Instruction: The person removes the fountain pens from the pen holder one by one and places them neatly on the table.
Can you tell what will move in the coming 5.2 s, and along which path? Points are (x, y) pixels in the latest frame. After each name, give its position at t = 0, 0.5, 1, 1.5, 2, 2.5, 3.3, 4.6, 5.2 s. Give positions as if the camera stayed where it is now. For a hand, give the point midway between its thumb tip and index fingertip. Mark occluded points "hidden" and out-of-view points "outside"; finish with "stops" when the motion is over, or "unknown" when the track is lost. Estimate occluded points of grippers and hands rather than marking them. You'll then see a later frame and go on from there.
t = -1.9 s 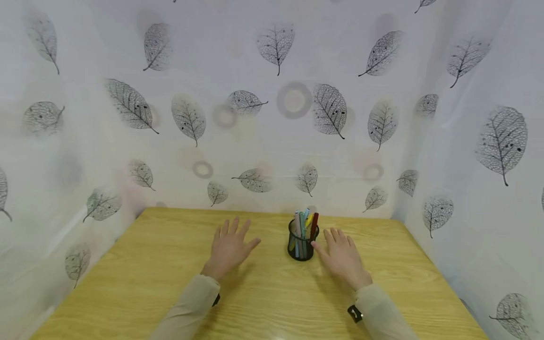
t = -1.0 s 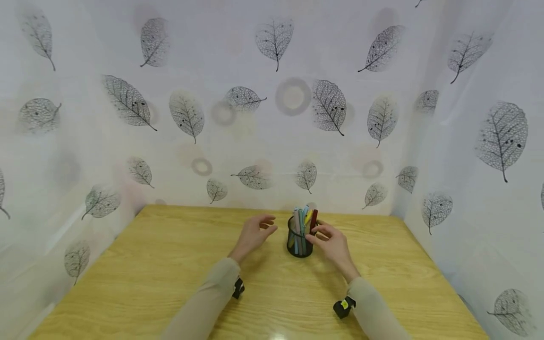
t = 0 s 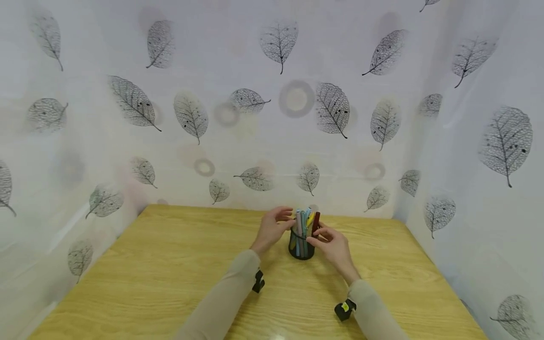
grayish-pink fountain pen: (300, 231) (300, 232) (300, 231) (300, 227) (296, 221) (278, 215) (273, 246) stops
left hand: (294, 215) (299, 216) (298, 215) (295, 208) (289, 202) (266, 199) (272, 227) (274, 236) (273, 237)

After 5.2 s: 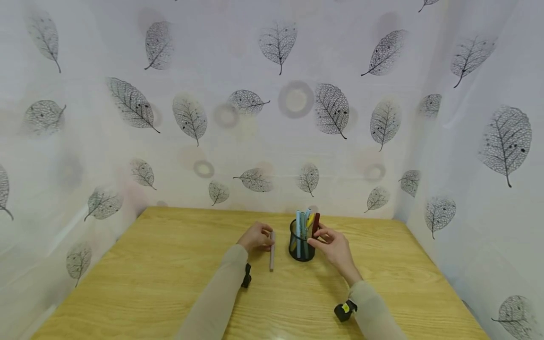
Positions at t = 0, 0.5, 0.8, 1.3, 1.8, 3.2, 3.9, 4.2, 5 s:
left hand: (273, 238) (273, 237) (272, 237) (271, 233) (276, 225) (299, 216) (302, 215) (302, 216) (300, 221)

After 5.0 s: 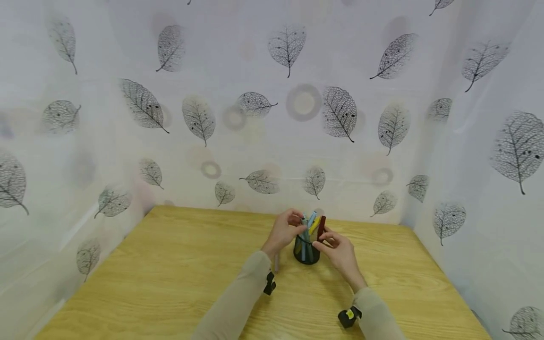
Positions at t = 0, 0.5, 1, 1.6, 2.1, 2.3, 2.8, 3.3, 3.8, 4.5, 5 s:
sage green fountain pen: (308, 237) (305, 234) (302, 228) (299, 219) (294, 217) (292, 218) (287, 223) (282, 229) (278, 237) (272, 243) (267, 250)
left hand: (305, 224) (302, 217) (298, 209) (293, 201) (291, 197) (287, 197) (287, 204) (283, 212) (280, 221) (275, 229) (271, 236)

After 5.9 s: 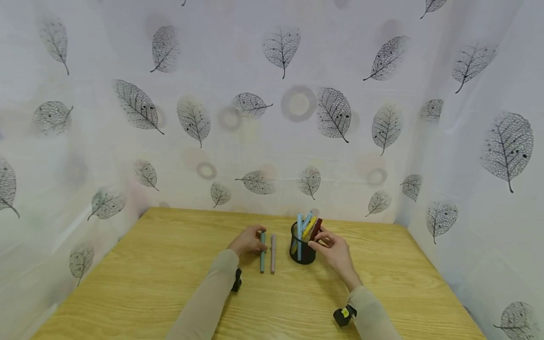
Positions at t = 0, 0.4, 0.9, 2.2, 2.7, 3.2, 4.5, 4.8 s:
left hand: (266, 241) (266, 241) (265, 241) (264, 234) (269, 224) (278, 221) (299, 215) (301, 215)

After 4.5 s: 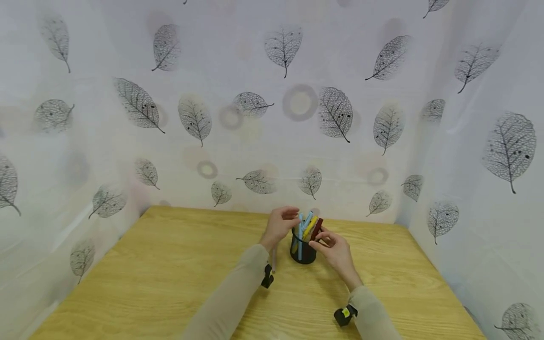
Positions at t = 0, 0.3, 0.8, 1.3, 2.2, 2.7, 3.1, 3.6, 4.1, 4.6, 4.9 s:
light blue fountain pen: (300, 236) (300, 236) (299, 236) (298, 231) (288, 221) (276, 218) (269, 222) (262, 229) (257, 239) (252, 246) (251, 250)
left hand: (300, 215) (302, 215) (303, 219) (297, 213) (278, 201) (267, 202) (261, 207) (257, 213) (258, 223) (255, 232) (256, 236)

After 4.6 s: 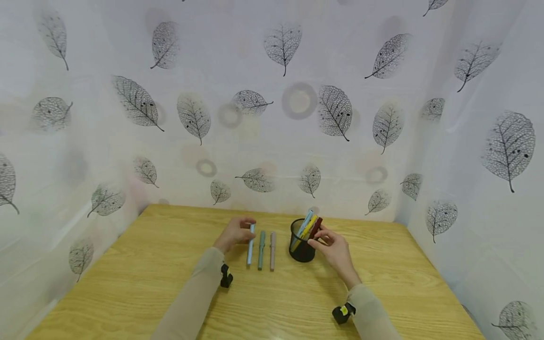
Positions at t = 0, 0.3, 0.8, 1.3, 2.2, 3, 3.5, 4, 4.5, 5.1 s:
left hand: (254, 230) (256, 235) (256, 237) (256, 237) (255, 238) (253, 234) (260, 225) (271, 219) (281, 216) (295, 215)

